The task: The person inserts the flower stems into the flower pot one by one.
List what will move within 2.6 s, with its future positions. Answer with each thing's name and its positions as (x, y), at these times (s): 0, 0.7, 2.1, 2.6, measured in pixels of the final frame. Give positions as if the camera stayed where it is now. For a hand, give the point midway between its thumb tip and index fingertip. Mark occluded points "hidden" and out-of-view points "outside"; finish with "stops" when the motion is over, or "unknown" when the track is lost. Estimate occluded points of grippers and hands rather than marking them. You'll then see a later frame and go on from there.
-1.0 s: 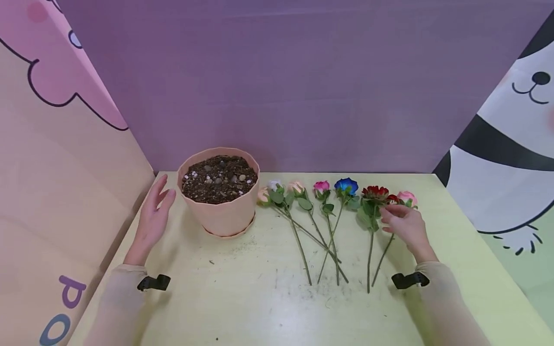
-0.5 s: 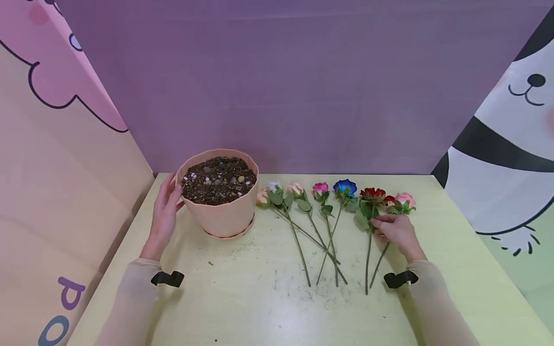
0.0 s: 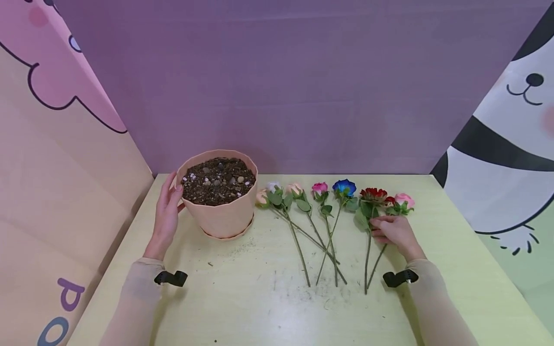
red flower with stem: (370, 222) (371, 212) (328, 130) (313, 95)
right hand: (378, 219) (379, 204) (332, 138) (315, 105)

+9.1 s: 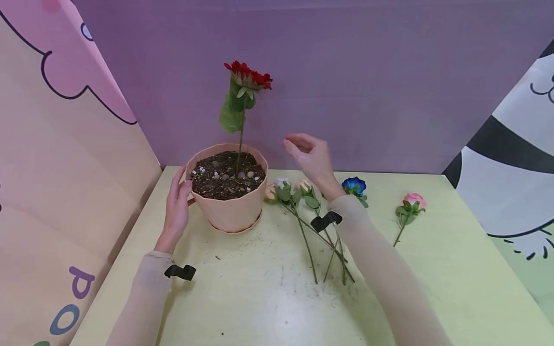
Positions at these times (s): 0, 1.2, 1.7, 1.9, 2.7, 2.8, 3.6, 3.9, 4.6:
light pink rose: (402, 229) (402, 229) (402, 229) (401, 234) (399, 232) (400, 232) (404, 213) (402, 205) (393, 187)
right hand: (294, 142) (387, 204) (407, 223) (406, 225) (405, 228) (405, 228) (405, 209) (408, 200) (399, 185)

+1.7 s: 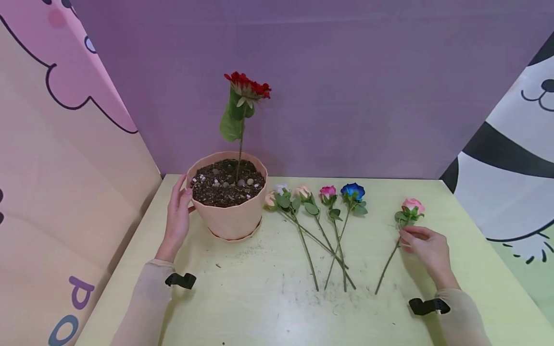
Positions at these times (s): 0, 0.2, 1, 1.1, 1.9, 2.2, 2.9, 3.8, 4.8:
light pink rose: (401, 237) (400, 238) (399, 237) (399, 237) (402, 218) (400, 210) (391, 192) (379, 146) (339, 103)
right hand: (406, 227) (405, 230) (404, 233) (404, 233) (404, 213) (406, 205) (397, 190) (377, 155) (338, 114)

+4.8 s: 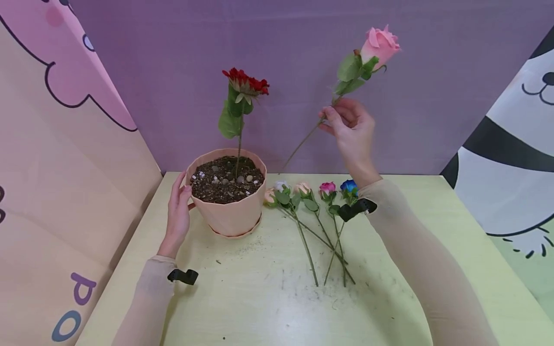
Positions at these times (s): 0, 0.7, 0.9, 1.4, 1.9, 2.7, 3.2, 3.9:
light pink rose: (337, 99) (288, 108) (271, 119) (258, 119) (258, 119) (275, 116) (273, 116) (261, 125)
right hand: (336, 110) (292, 117) (280, 126) (266, 143) (266, 150) (276, 149) (273, 151) (271, 154)

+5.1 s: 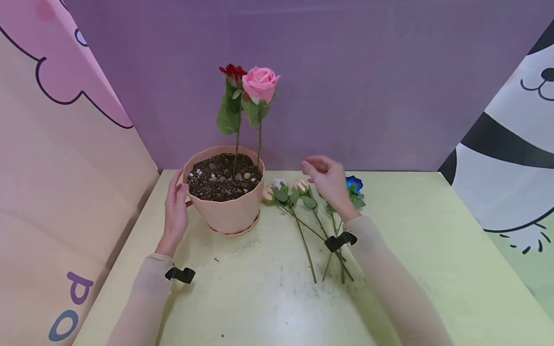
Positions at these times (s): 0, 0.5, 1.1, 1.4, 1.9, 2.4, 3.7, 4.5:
magenta rose: (334, 224) (334, 224) (335, 224) (336, 223) (338, 212) (344, 196) (342, 146) (266, 119)
right hand: (312, 163) (344, 190) (341, 220) (341, 222) (346, 209) (350, 199) (333, 161) (263, 141)

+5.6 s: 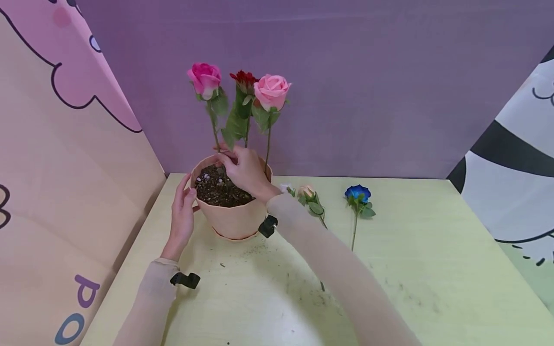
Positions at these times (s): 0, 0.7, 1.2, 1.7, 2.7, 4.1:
right hand: (230, 153) (230, 165) (227, 163) (233, 155) (264, 171) (362, 196)

